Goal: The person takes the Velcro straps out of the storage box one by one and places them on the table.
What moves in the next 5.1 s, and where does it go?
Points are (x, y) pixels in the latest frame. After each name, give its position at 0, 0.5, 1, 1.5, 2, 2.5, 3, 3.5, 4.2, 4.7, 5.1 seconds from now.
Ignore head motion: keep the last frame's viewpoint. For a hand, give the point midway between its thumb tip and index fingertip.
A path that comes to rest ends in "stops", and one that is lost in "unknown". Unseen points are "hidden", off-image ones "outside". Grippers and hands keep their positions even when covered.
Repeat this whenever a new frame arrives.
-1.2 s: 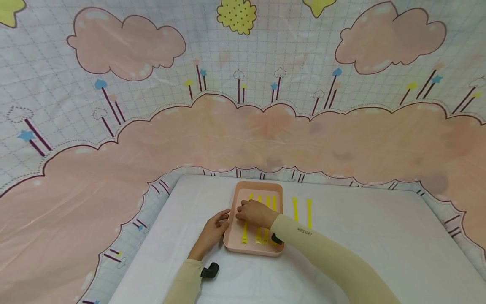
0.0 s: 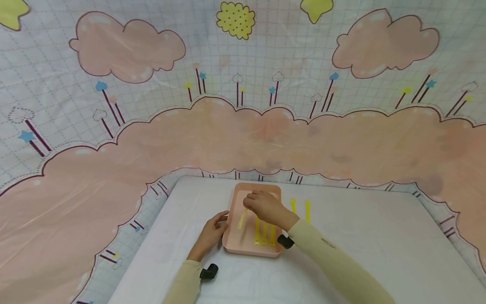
yellow Velcro strap: (246, 210) (253, 204) (268, 201) (281, 205) (289, 203) (299, 207) (309, 212) (318, 214) (321, 220) (320, 225) (320, 226)
right hand: (243, 207) (249, 204) (260, 197) (272, 197) (282, 196) (292, 201) (303, 203) (313, 206) (316, 213) (316, 217) (316, 217)

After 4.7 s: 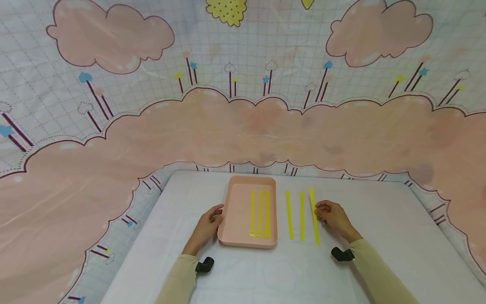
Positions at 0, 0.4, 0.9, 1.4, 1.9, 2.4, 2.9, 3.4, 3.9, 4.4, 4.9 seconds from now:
right hand: (310, 208) (311, 208) (312, 208) (313, 207) (308, 204) (291, 213) (279, 211) (268, 203) (255, 206) (250, 210) (248, 216)

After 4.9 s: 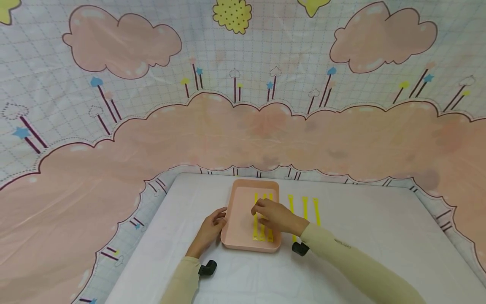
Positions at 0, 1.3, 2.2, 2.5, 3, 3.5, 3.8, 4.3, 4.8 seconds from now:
yellow Velcro strap: (256, 218) (254, 218) (252, 217) (252, 214) (256, 207) (262, 202) (264, 204) (268, 206) (273, 205)
right hand: (250, 219) (246, 222) (245, 222) (246, 219) (248, 213) (252, 211) (256, 208) (261, 207) (265, 205)

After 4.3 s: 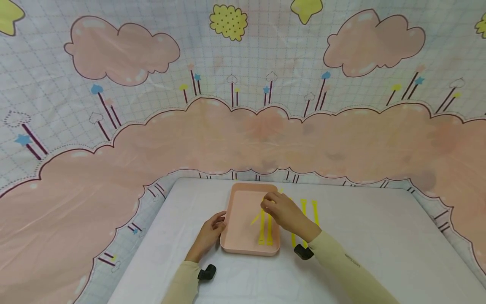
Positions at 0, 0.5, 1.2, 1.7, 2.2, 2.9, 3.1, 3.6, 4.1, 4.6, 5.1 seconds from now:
yellow Velcro strap: (267, 208) (272, 207) (282, 199) (290, 201) (300, 205) (312, 205) (317, 207) (327, 212) (333, 219) stops
right hand: (259, 209) (263, 207) (273, 199) (281, 196) (291, 196) (306, 198) (310, 199) (319, 202) (326, 206) (325, 209) (325, 210)

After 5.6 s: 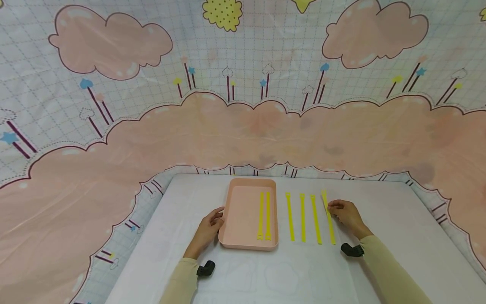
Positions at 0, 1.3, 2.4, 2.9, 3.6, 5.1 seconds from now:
right hand: (322, 207) (323, 207) (296, 219) (288, 219) (274, 216) (254, 221)

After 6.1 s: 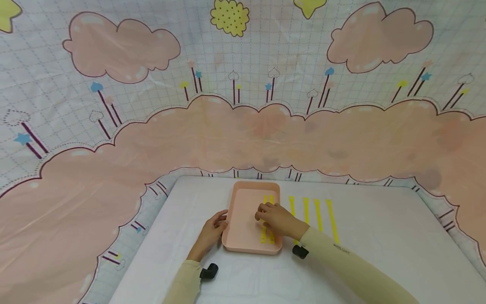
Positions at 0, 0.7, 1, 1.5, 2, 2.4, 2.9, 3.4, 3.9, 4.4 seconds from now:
yellow Velcro strap: (264, 220) (265, 220) (262, 219) (261, 218) (262, 220) (265, 215) (269, 213) (274, 210) (279, 205) (284, 202)
right hand: (255, 223) (257, 221) (254, 221) (254, 221) (254, 219) (256, 217) (262, 212) (266, 210) (272, 206) (277, 201)

